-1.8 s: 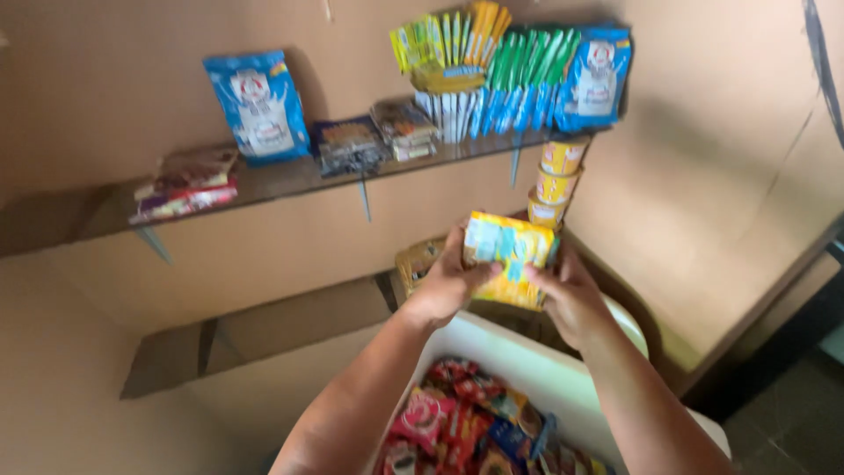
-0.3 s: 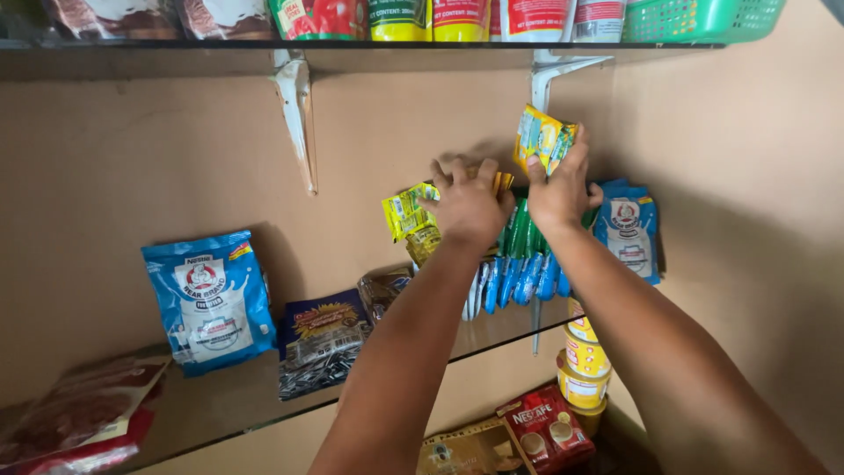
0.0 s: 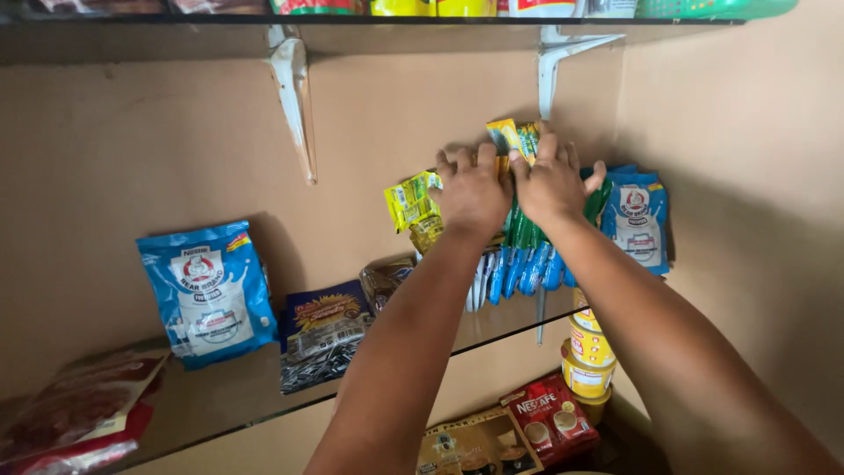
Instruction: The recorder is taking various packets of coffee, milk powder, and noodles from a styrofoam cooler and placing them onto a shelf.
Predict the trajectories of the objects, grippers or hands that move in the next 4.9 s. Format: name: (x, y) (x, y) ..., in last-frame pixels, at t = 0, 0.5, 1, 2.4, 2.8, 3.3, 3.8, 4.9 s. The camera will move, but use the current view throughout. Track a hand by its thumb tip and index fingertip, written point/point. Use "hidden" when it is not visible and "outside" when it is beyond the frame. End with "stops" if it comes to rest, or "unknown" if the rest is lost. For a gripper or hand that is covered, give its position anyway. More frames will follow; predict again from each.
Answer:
bundle of yellow sachets: (516, 140) (510, 147) (526, 134) (556, 163) (556, 163) hidden hidden hidden
left hand: (508, 174)/(490, 152) (507, 177)/(489, 151) (503, 175)/(484, 149) (497, 198)/(482, 150) (542, 243)/(532, 203) (625, 395)/(614, 384) outside outside
right hand: (514, 156)/(548, 122) (502, 156)/(541, 127) (524, 144)/(553, 130) (539, 195)/(568, 138) (552, 251)/(558, 188) (636, 408)/(616, 366) outside outside

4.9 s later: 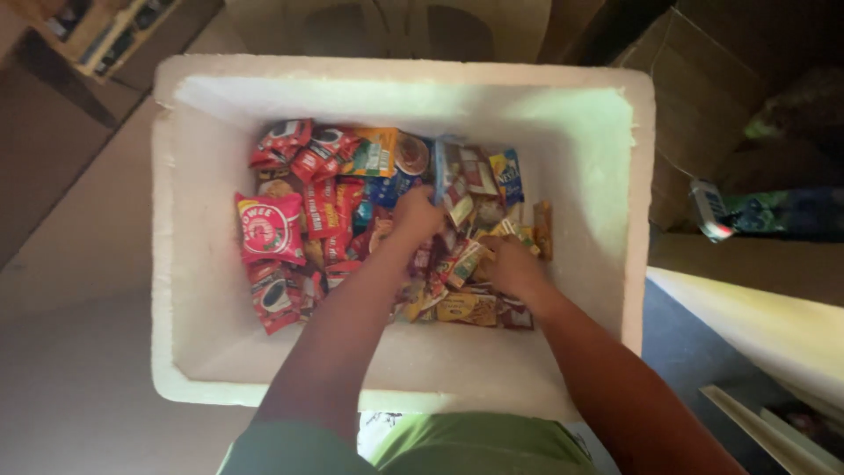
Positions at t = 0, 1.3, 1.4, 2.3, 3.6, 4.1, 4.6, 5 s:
Xtra Big noodle packet: hidden hidden hidden hidden (385, 229) (489, 222) (501, 261) (408, 264)
Xtra Big noodle packet: hidden hidden hidden hidden hidden (395, 212) (384, 226) (340, 266)
dark red beef noodle packet: hidden (466, 256) (471, 241) (485, 200) hidden hidden hidden hidden
left hand: (446, 204)/(437, 202) (394, 196)/(359, 172) (415, 214)/(407, 201) (355, 218)/(337, 185) (381, 239)/(333, 209) (395, 215)/(345, 214) (381, 230)/(365, 187) (363, 252)/(358, 199)
right hand: (484, 262)/(483, 238) (470, 252)/(484, 223) (477, 240)/(486, 220) (471, 237)/(468, 219) (460, 216)/(465, 198) (538, 187)/(520, 176) (550, 198)/(516, 185) (448, 181)/(420, 174)

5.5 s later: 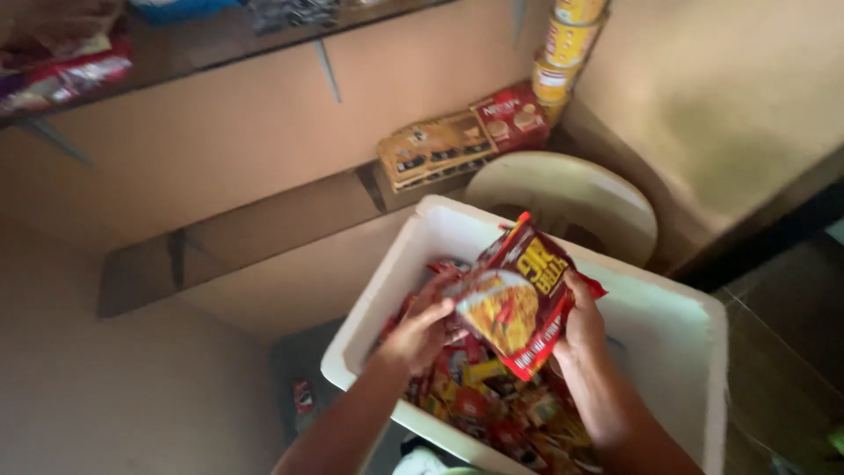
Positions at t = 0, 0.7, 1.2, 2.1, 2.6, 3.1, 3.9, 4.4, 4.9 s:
Xtra Big noodle packet: (520, 298) (337, 199) (340, 189) (360, 190) stops
dark red beef noodle packet: hidden hidden hidden (578, 339) (578, 339) (578, 339) (578, 339) (579, 336) (544, 327)
pink snack packet with round logo: (440, 321) (440, 321) (440, 321) (429, 307) (423, 301) (432, 296) stops
left hand: (459, 313)/(465, 280) (320, 203)/(308, 184) (323, 203)/(293, 199) (478, 309)/(477, 307) (448, 357)/(449, 346) (439, 382)/(442, 370) (494, 418)/(498, 385) (486, 396)/(482, 393) (451, 358)/(454, 347)
right hand: (569, 273)/(547, 262) (389, 203)/(388, 206) (382, 202)/(381, 183) (520, 305)/(517, 295) (544, 396)/(550, 369) (528, 388)/(522, 379) (577, 379)/(582, 393) (591, 366)/(593, 367) (574, 347)/(571, 344)

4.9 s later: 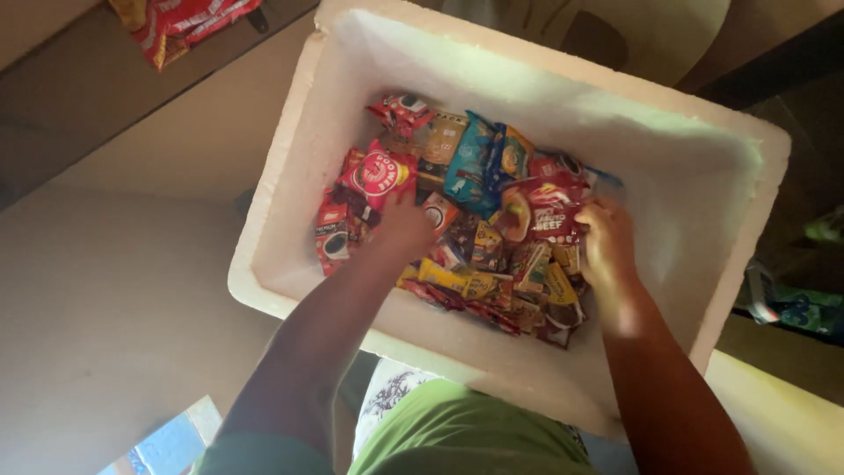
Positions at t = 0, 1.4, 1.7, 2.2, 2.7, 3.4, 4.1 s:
dark red beef noodle packet: (543, 211) outside outside outside stops
red Crispy Fry packet: (410, 239) (410, 239) (410, 239) (410, 239) (428, 231) (467, 215) (519, 239)
left hand: (428, 238)/(430, 222) (190, 28)/(181, 10) (183, 15)/(163, 0) (366, 90)/(367, 63) (430, 240)/(429, 233) (458, 220)/(463, 179) (496, 253)/(492, 219)
right hand: (582, 212)/(578, 207) outside (254, 2)/outside (461, 99)/(465, 76) (480, 275)/(472, 248) (485, 244)/(479, 217) (528, 261)/(518, 240)

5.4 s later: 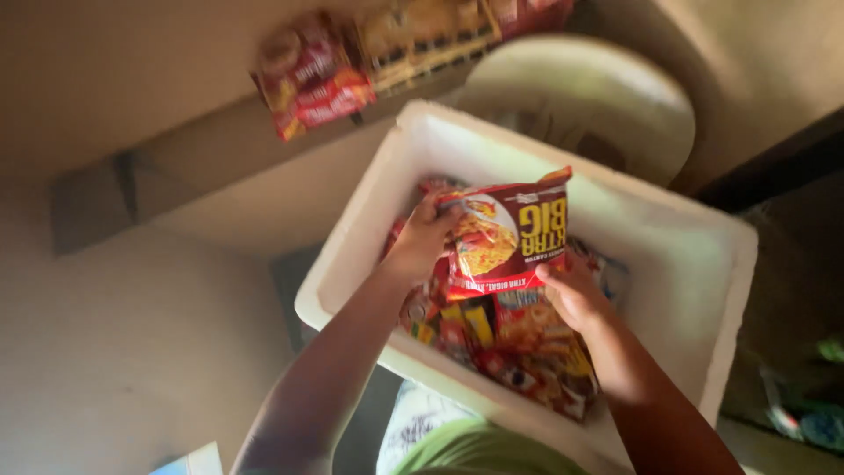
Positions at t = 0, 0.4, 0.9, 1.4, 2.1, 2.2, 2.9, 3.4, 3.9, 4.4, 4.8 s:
dark red beef noodle packet: (301, 55) (301, 55) (296, 87) (252, 69) (283, 60) (303, 72) hidden hidden hidden hidden hidden
Xtra Big noodle packet: (508, 237) (477, 188) (404, 128) (344, 106) (333, 121) stops
red Crispy Fry packet: hidden hidden hidden hidden hidden hidden hidden (435, 276) (450, 287) stops
left hand: (462, 212)/(463, 196) (410, 168)/(405, 161) (320, 103)/(291, 111) (271, 99)/(278, 108) (317, 98)/(291, 100) (318, 103)/(286, 100) (464, 272)/(469, 247) (435, 268)/(427, 262) (444, 285)/(425, 241) (437, 281)/(433, 251) (438, 280)/(444, 256)
right hand: (544, 268)/(529, 236) (520, 201)/(514, 196) (451, 132)/(456, 131) (378, 111)/(387, 105) (379, 122)/(380, 87) (386, 131)/(386, 96) (492, 306)/(491, 293) (535, 328)/(540, 328) (504, 328)/(504, 312) (476, 340)/(471, 316) (482, 357)/(479, 342)

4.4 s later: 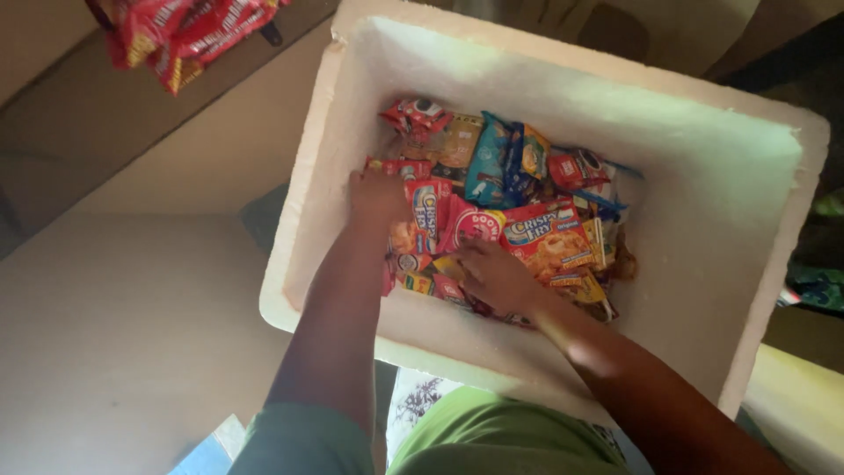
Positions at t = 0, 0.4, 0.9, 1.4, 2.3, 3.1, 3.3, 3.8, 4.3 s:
red Crispy Fry packet: (546, 240) (546, 240) (546, 240) (546, 240) (549, 281) (541, 279) (529, 280) (543, 263) (506, 258)
red Crispy Fry packet: (417, 218) (423, 218) (423, 169) (558, 192) (549, 233) (543, 250) (536, 249) (545, 212) (494, 197)
left hand: (405, 216)/(394, 178) (406, 213)/(408, 182) (398, 188)/(393, 168) (530, 207)/(511, 167) (519, 233)/(508, 242) (520, 264)/(514, 215) (512, 259)/(507, 220) (524, 217)/(520, 198) (465, 198)/(440, 172)
right hand: (463, 282)/(452, 255) (473, 295)/(467, 277) (478, 265)/(467, 247) (571, 202)/(582, 172) (570, 244)/(581, 216) (558, 272)/(569, 220) (550, 268)/(558, 226) (580, 223)/(545, 229) (544, 192)/(519, 162)

